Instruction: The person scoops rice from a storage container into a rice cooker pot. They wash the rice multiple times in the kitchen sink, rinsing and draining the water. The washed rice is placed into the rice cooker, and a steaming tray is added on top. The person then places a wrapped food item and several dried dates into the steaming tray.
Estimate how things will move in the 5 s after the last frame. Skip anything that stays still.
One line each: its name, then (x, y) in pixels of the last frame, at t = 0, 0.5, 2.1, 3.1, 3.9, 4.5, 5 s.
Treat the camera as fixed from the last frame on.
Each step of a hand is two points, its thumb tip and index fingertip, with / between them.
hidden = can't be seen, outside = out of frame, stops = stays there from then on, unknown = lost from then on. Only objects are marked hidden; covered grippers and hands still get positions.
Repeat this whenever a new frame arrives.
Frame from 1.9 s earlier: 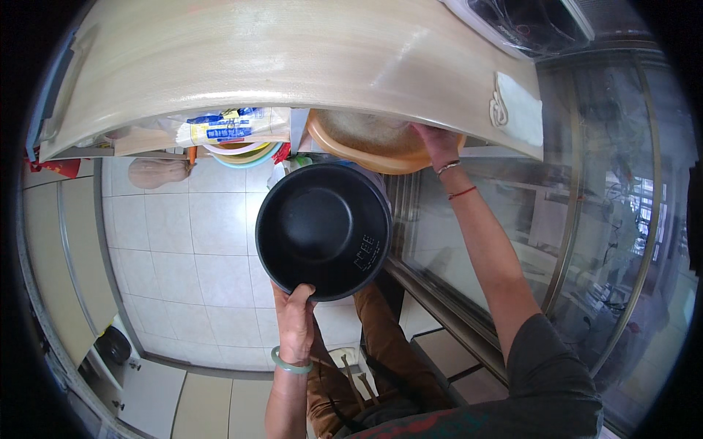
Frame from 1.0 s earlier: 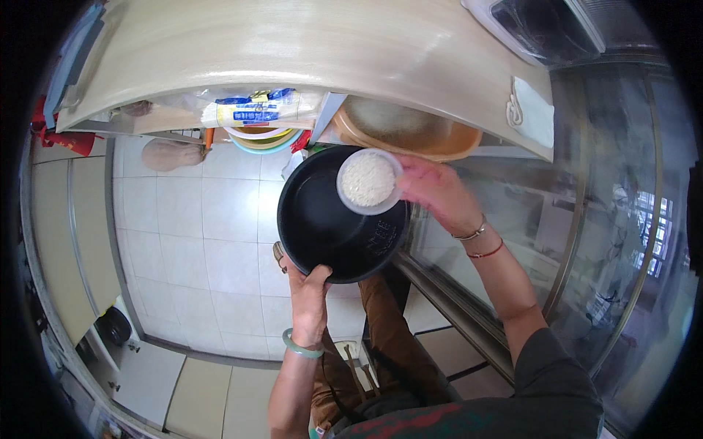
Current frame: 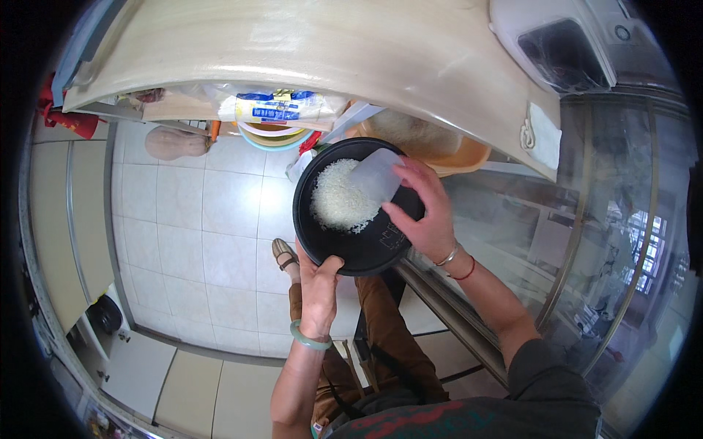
black rice cooker inner pot: (359, 206) (354, 219) (129, 433) outside outside stops
left hand: (339, 261)/(319, 231) (332, 272)/(322, 252) outside/(147, 438) outside outside stops
right hand: (391, 203)/(396, 169) (427, 130)/(433, 121) (126, 437)/(126, 438) outside outside outside outside

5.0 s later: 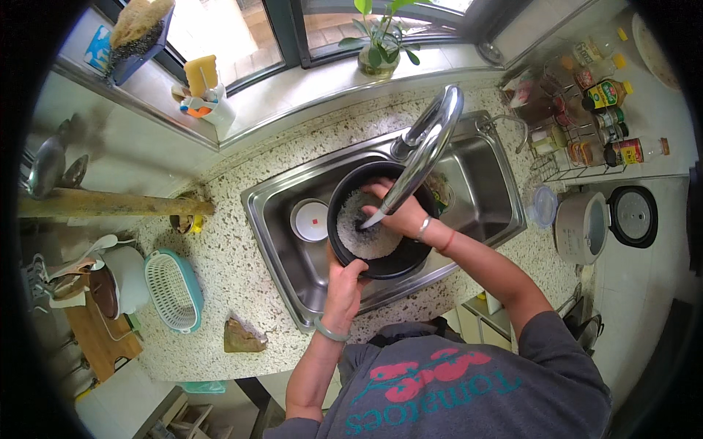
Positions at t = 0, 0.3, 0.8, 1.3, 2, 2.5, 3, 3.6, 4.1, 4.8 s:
black rice cooker inner pot: (380, 221) (378, 221) (379, 224) (377, 224) (379, 227) (377, 229) (377, 225) (379, 226) (378, 238) (359, 244)
left hand: (364, 263)/(350, 237) (361, 266)/(341, 233) (363, 267)/(345, 237) (362, 268)/(344, 237) (361, 269)/(345, 240) (359, 270)/(346, 244) (358, 268)/(348, 244) (361, 266)/(352, 244) (362, 279)/(352, 256) (350, 282)/(363, 271)
right hand: (366, 212)/(364, 195) (372, 250)/(368, 247) (371, 225)/(365, 218) (380, 234)/(374, 229) (366, 228)/(357, 220) (379, 233)/(376, 226) (430, 157)/(421, 155) (444, 144)/(446, 130) (374, 261)/(369, 243) (386, 288)/(398, 275)

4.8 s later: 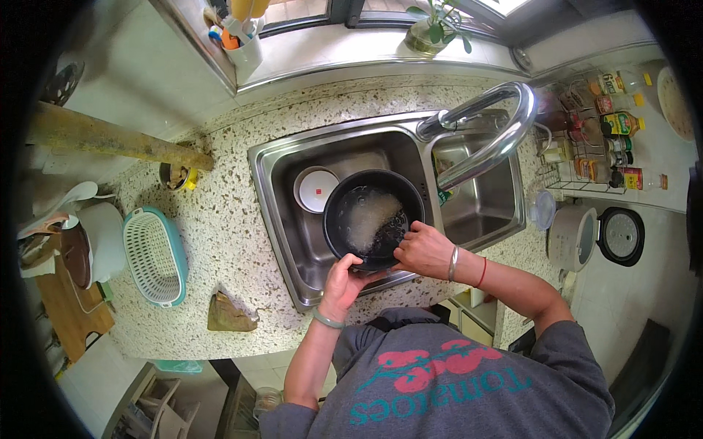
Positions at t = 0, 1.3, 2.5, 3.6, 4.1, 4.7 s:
black rice cooker inner pot: (373, 219) (361, 212) (360, 208) (358, 205) (354, 207) (378, 199)
left hand: (359, 260)/(372, 249) (353, 250)/(375, 245) (349, 245)/(375, 243) (344, 244)/(376, 242) (345, 246)/(365, 242) (358, 244)/(338, 213)
right hand: (398, 270)/(411, 257) (379, 254)/(397, 238) (369, 251)/(389, 233) (357, 251)/(378, 232) (375, 253)/(389, 236) (443, 153)/(434, 176)

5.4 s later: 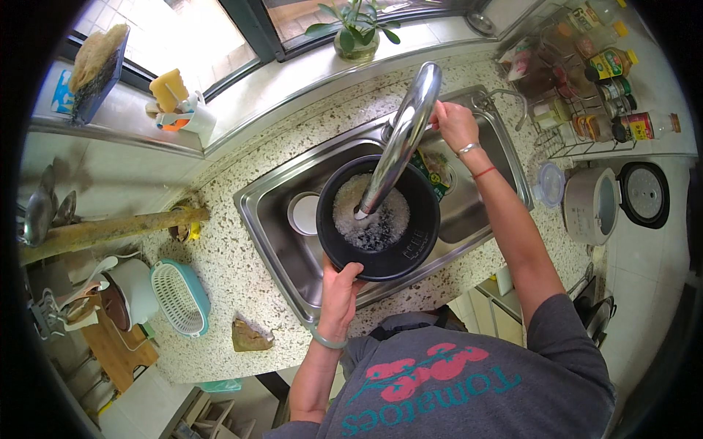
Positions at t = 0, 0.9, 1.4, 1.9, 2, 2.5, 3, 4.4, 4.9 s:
black rice cooker inner pot: (378, 218) (376, 223) (376, 224) (371, 223) (368, 221) (369, 217) (361, 224) (340, 232) (340, 230)
left hand: (359, 265)/(346, 240) (359, 269)/(347, 245) (356, 267)/(340, 243) (353, 268)/(338, 241) (353, 269)/(335, 239) (353, 261)/(339, 235) (349, 264)/(316, 236) (339, 268)/(361, 260) (339, 265)/(363, 259)
right hand: (433, 99)/(433, 121) (358, 246)/(349, 241) (359, 234)/(352, 227) (369, 224)/(361, 219) (375, 213)/(364, 209) (436, 111)/(435, 99) (380, 239)/(374, 228) (357, 267)/(368, 247) (353, 264)/(364, 245)

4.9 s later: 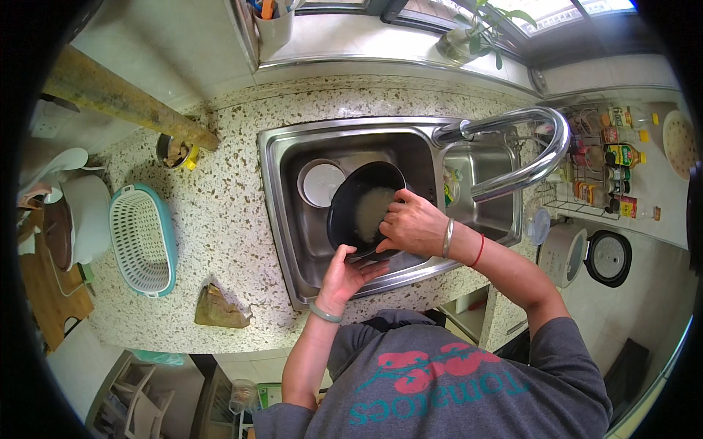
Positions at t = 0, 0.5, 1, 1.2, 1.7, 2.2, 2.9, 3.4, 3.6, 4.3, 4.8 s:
black rice cooker inner pot: (369, 210) (370, 209) (370, 206) (370, 206) (371, 206) (372, 206) (371, 212) (391, 201) (411, 206) (418, 215) (419, 219)
left hand: (354, 246)/(377, 246) (354, 245)/(378, 244) (353, 244)/(379, 244) (353, 244)/(379, 244) (352, 243)/(379, 245) (352, 244)/(381, 244) (357, 250)/(361, 239) (369, 245)/(348, 215) (388, 249)/(370, 221) (393, 256)/(378, 227) (395, 261)/(380, 232)
right hand: (381, 249)/(396, 232) (380, 247)/(396, 230) (375, 248)/(391, 230) (374, 247)/(390, 229) (370, 249)/(387, 228) (367, 249)/(384, 228) (397, 260)/(409, 244) (462, 169)/(453, 183) (485, 137)/(475, 151) (483, 126)/(483, 140) (486, 124)/(484, 139)

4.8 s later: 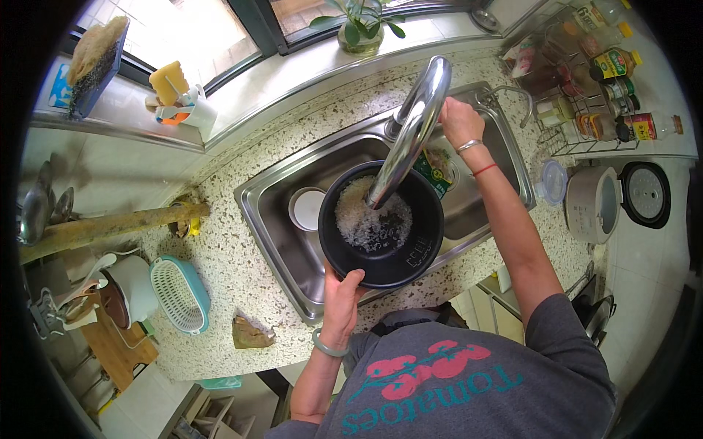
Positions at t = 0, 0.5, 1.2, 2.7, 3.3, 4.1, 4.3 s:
black rice cooker inner pot: (381, 225) (382, 227) (380, 228) (382, 264) (369, 227) (378, 208) (377, 209)
left hand: (361, 272)/(347, 246) (362, 274)/(348, 247) (359, 274)/(346, 249) (355, 307)/(345, 282) (347, 275)/(334, 248) (354, 255)/(340, 228) (353, 257)/(340, 230)
right hand: (435, 97)/(445, 112) (436, 95)/(448, 108) (437, 107)/(442, 120) (438, 239)/(444, 234) (433, 140)/(428, 138) (432, 96)/(433, 99) (432, 96)/(434, 100)

